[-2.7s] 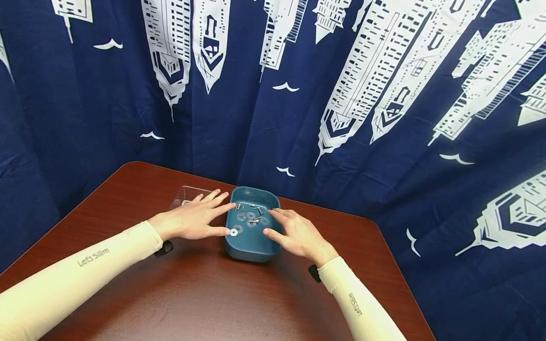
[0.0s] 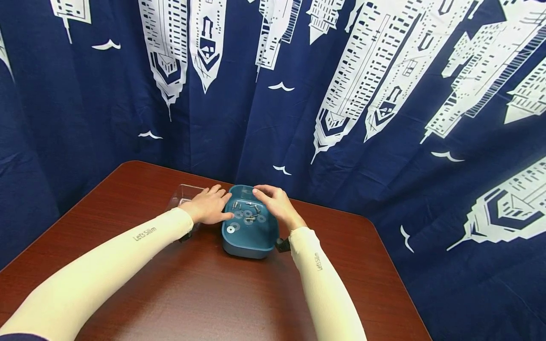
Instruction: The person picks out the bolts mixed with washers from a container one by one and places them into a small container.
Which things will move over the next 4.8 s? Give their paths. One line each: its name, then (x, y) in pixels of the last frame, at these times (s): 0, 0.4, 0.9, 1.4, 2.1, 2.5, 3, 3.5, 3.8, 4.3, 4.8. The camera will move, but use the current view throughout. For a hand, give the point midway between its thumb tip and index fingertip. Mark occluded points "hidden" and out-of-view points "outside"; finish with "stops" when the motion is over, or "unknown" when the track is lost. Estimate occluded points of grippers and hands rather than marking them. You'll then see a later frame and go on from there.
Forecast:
right hand: (259, 190) (255, 197) (252, 202) (249, 209) (250, 215) (249, 216) (250, 216) stops

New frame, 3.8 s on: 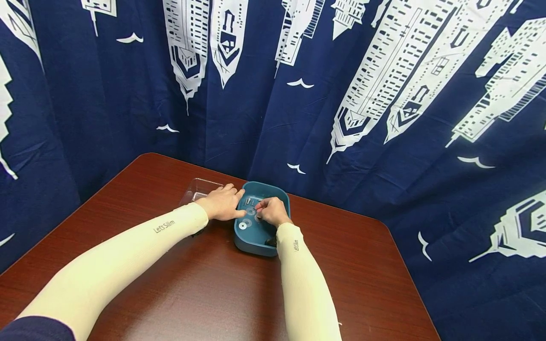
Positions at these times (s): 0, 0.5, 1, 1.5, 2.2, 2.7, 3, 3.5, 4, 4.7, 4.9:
silver bolt: hidden (259, 214) (259, 212) (260, 209) (260, 205) (261, 203) (260, 203) (255, 199) (246, 196) (236, 194) (235, 193)
left hand: (250, 201) (250, 202) (250, 202) (250, 202) (251, 203) (251, 202) (252, 203) (244, 202) (230, 196) (212, 189) (206, 188)
right hand: (263, 213) (263, 212) (264, 209) (264, 207) (265, 202) (264, 199) (263, 196) (259, 192) (251, 189) (241, 187) (239, 187)

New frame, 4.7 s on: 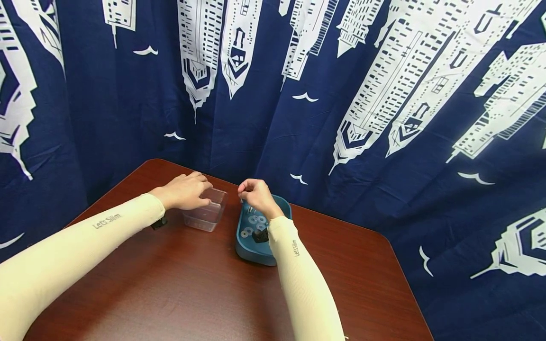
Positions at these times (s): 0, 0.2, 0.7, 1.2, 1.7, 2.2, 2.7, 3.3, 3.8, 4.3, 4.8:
silver bolt: (241, 201) (239, 200) (228, 198) (220, 198) (219, 197) (218, 197) (214, 197) (211, 206) stops
left hand: (217, 195) (211, 194) (203, 194) stops
right hand: (246, 194) (243, 194) (233, 193) (227, 193) (224, 194) (222, 194) (220, 195) (222, 194) (229, 194) (236, 195) (246, 198)

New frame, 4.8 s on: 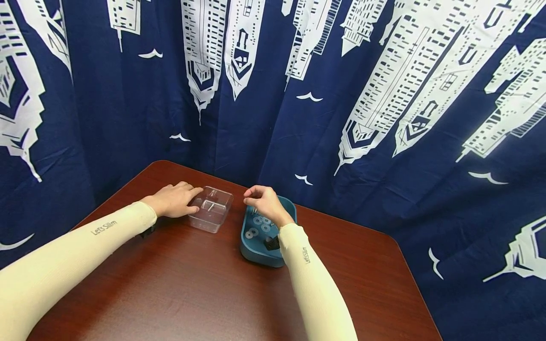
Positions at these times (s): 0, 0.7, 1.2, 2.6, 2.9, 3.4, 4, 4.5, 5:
left hand: (206, 199) (215, 197) (231, 198) (258, 208) stops
right hand: (250, 199) (269, 205) (273, 206) (276, 207) (275, 208) (273, 209) (275, 213) (273, 216) (269, 211)

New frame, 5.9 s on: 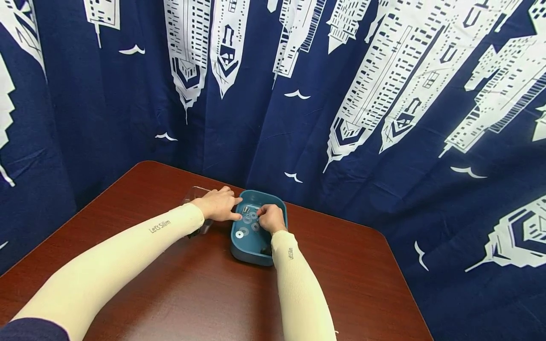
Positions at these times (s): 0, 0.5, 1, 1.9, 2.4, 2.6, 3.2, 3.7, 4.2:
silver bolt: (258, 216) (257, 216) (256, 218) (256, 218) (256, 216) (256, 214) (256, 209) (257, 206) (253, 201)
right hand: (266, 217) (264, 219) (262, 221) (262, 219) (261, 217) (262, 215) (262, 209) (263, 204) (258, 199)

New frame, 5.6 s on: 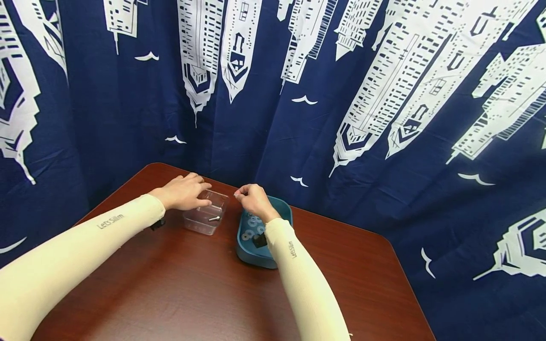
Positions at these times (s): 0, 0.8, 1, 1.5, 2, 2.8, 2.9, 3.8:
silver bolt: (236, 198) (223, 199) (221, 199) (216, 200) (207, 213) stops
left hand: (216, 195) (204, 198) stops
right hand: (242, 196) (229, 197) (226, 197) (223, 200) (223, 201) (229, 202) (230, 202) (244, 204)

